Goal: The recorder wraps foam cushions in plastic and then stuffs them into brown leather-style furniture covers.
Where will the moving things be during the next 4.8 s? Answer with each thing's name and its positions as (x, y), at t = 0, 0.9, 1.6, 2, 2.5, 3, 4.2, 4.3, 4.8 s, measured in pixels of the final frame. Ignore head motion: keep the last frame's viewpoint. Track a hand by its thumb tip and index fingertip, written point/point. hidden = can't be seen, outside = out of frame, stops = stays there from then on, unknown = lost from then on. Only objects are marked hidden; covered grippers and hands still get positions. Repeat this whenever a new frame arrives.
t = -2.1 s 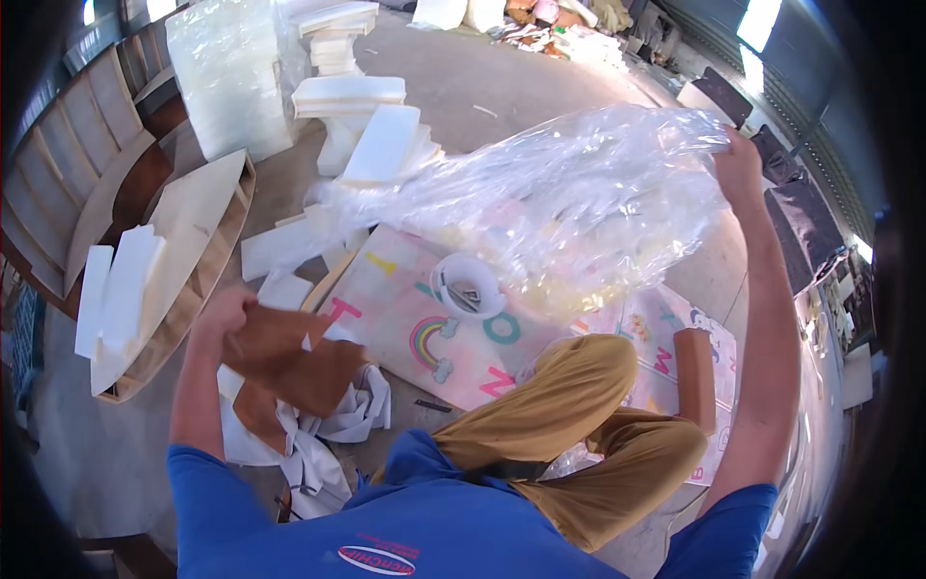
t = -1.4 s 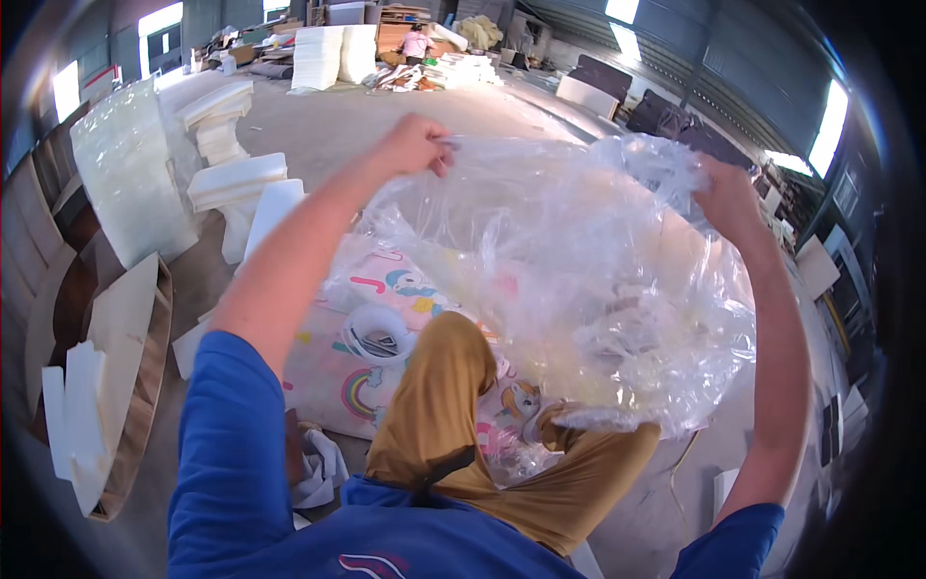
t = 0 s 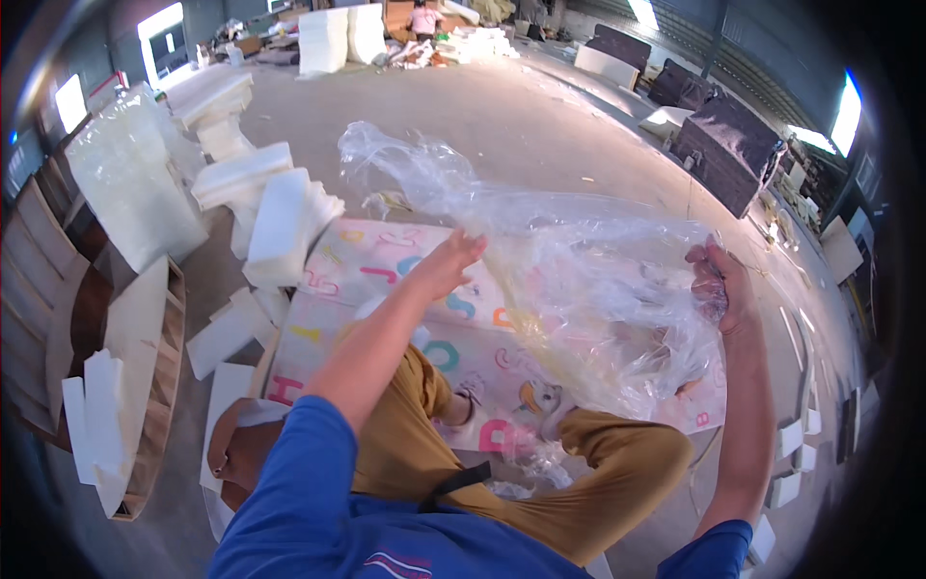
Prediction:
large clear plastic sheet: (579, 275) (609, 299) (612, 331) (599, 321) (617, 320) (616, 322) (625, 346) (612, 347) (623, 336)
left hand: (485, 254)/(481, 234) (588, 279)/(599, 264) (512, 268)/(507, 257) (553, 261)/(547, 223) (612, 209)/(600, 211) (401, 175)/(403, 191) (620, 303)/(639, 297) (608, 302)/(631, 296) (663, 295)/(669, 267)
right hand: (713, 252)/(702, 267) (661, 282)/(647, 279) (684, 325)/(684, 313) (671, 319)/(684, 258) (627, 297)/(619, 313) (782, 318)/(772, 315) (671, 341)/(668, 279) (667, 341)/(660, 297) (703, 300)/(691, 250)

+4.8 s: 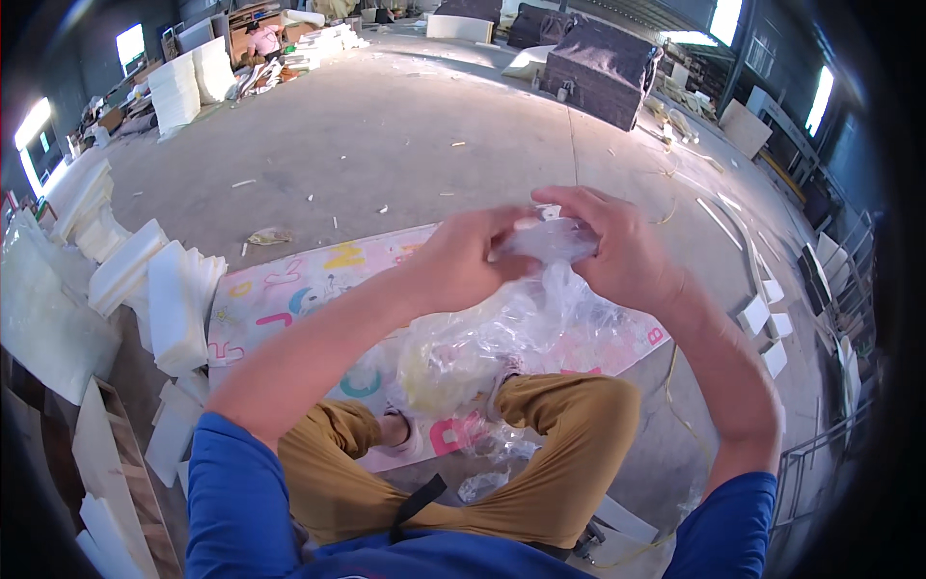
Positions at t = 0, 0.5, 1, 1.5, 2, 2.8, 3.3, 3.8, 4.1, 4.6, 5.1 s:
large clear plastic sheet: (499, 326) (490, 306) (491, 317) (465, 311) (465, 302) (481, 313) (470, 354) (435, 350) (498, 377) (478, 389) (461, 391)
left hand: (532, 263)/(531, 226) (375, 212)/(383, 219) (375, 235)/(341, 202) (408, 264)/(419, 262) (414, 257)/(427, 238) (459, 261)/(462, 255) (412, 316)/(454, 297) (247, 227)/(254, 241) (491, 341)/(495, 225) (536, 349)/(518, 337) (549, 392)/(556, 377)
right hand: (588, 249)/(552, 199) (661, 249)/(651, 233) (639, 220)/(613, 185) (642, 129)/(643, 84) (517, 241)/(514, 231) (536, 247)/(533, 233) (553, 342)/(544, 336) (681, 292)/(671, 312) (646, 226)/(631, 250) (591, 385)/(567, 319) (603, 350)/(600, 363)

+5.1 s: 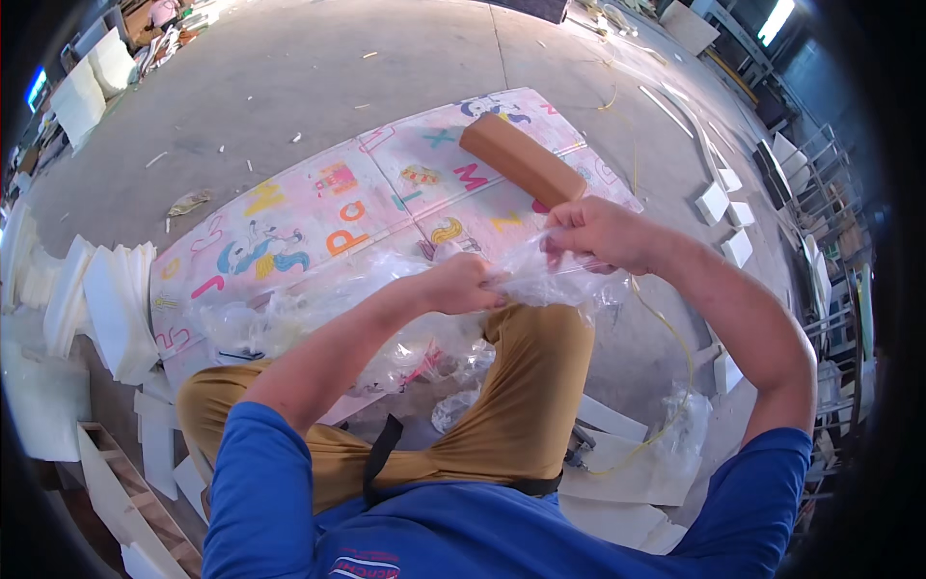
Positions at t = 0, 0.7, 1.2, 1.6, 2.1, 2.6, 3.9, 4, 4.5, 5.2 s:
large clear plastic sheet: (405, 311) (216, 240) (163, 234) stops
narrow clear plastic piece: hidden (641, 334) (580, 186) (597, 110) (364, 53) (462, 127) (513, 271) (516, 274) (499, 289) (486, 307)
left hand: (496, 300)/(501, 280) (108, 203)/(104, 212) (455, 137)/(424, 69) (458, 45)/(465, 46) (274, 89)/(295, 107) (244, 432)/(252, 443) (115, 349)/(122, 375) (114, 352)/(122, 380) (123, 354)/(120, 369) (125, 340)/(102, 321)
right hand: (549, 244)/(549, 260) (787, 276)/(779, 271) outside outside outside (570, 53)/(569, 41) (533, 166)/(527, 179) (537, 166)/(531, 180) (553, 168)/(546, 182) (560, 178)/(556, 190)

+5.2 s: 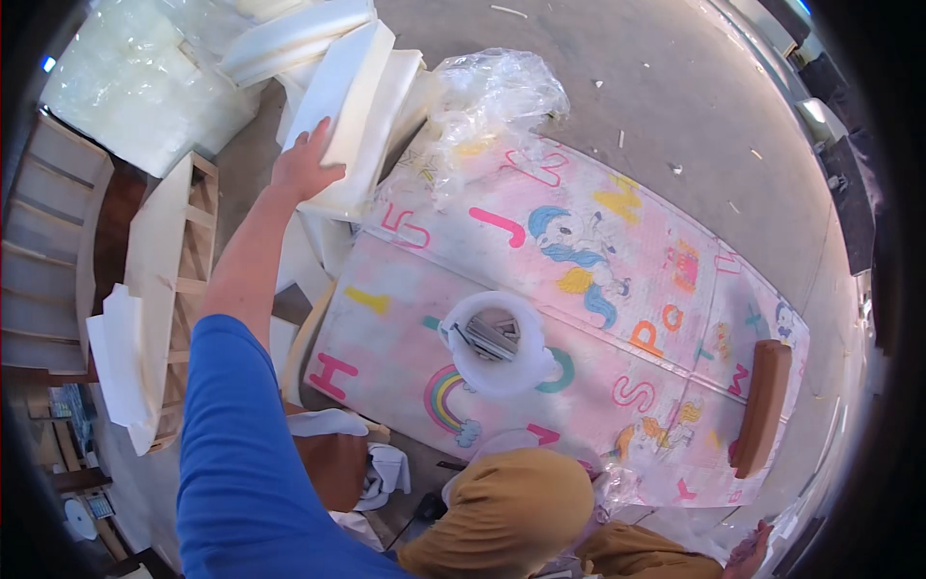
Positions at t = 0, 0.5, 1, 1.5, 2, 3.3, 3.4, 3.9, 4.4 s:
narrow clear plastic piece: (658, 518) (637, 502) (629, 517) outside hidden hidden hidden (784, 536) (668, 517)
white foam cushion: (340, 116) (314, 92) (197, 132) (693, 571) outside outside stops
left hand: (335, 168)/(322, 118) (291, 149)/(285, 123) (44, 175)/(64, 71) outside outside (790, 538)/(796, 502) (774, 505)/(779, 465) (754, 558)/(771, 526) (520, 488)/(546, 462)

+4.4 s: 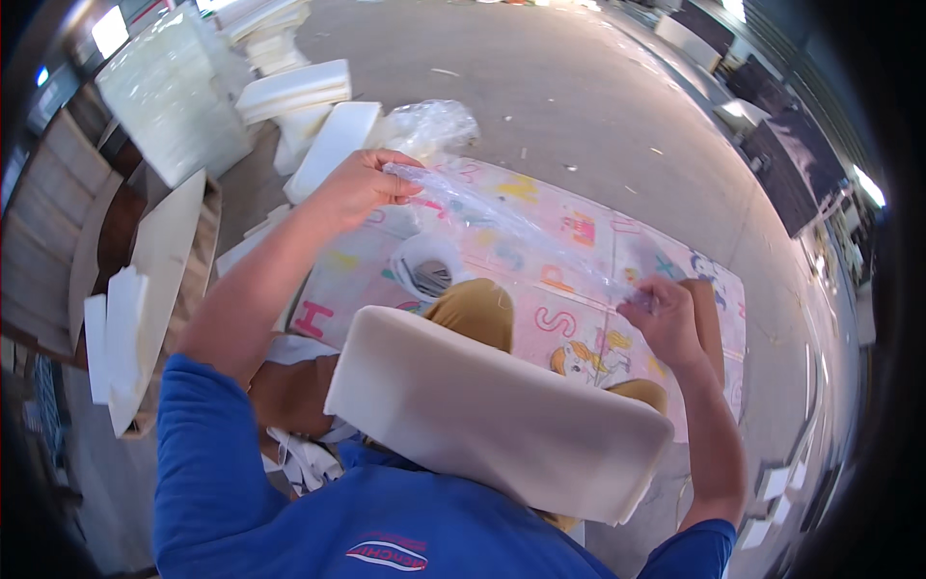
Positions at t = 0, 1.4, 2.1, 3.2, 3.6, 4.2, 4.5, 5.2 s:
narrow clear plastic piece: (514, 232) (431, 347) (440, 342) (419, 330) (426, 244) (446, 348) (447, 349) (542, 409)
white foam cushion: (499, 413) (462, 410) (451, 409) (455, 406) (455, 406) (455, 406) (455, 406) (519, 423)
left hand: (416, 190)/(423, 180) (300, 280)/(308, 266) (347, 334)/(346, 323) (334, 274)/(341, 275) (303, 194)/(306, 196) (337, 346)/(340, 337) (310, 297)/(319, 276) (345, 359)/(348, 294)
right hand: (623, 310)/(633, 299) (582, 387)/(552, 380) (603, 395)/(584, 386) (577, 386)/(577, 372) (627, 305)/(632, 286) (636, 392)/(627, 386) (629, 394)/(619, 389) (680, 449)/(683, 440)

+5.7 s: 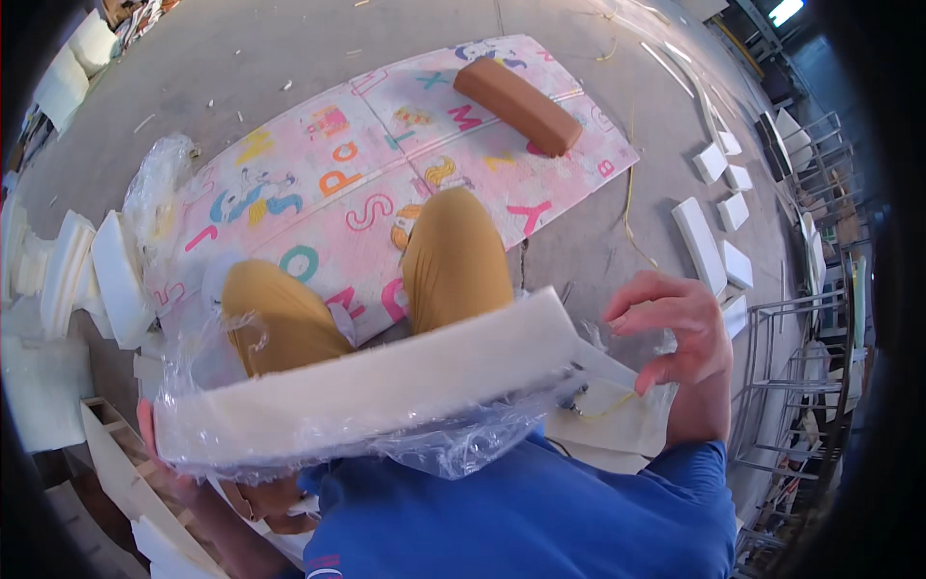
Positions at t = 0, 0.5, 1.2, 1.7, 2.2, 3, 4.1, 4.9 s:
narrow clear plastic piece: (383, 434) (339, 416) (389, 434) (393, 402) (396, 381) (387, 397) (385, 402) (341, 327)
white foam cushion: (376, 391) (359, 366) (368, 385) (371, 390) (378, 394) (365, 400) (375, 416) (352, 360)
left hand: (187, 466)/(144, 398) (187, 450)/(145, 386) (197, 452)/(151, 399) (205, 466)/(153, 417) (204, 471)/(150, 413) (206, 452)/(160, 404) (209, 473)/(154, 401) (248, 422)/(211, 359)
right hand: (633, 395)/(613, 323) (556, 455)/(561, 408) (593, 339)/(599, 334) (544, 249)/(545, 254) (608, 290)/(600, 273) (621, 353)/(610, 293) (549, 402)/(553, 297) (542, 280)/(536, 250)

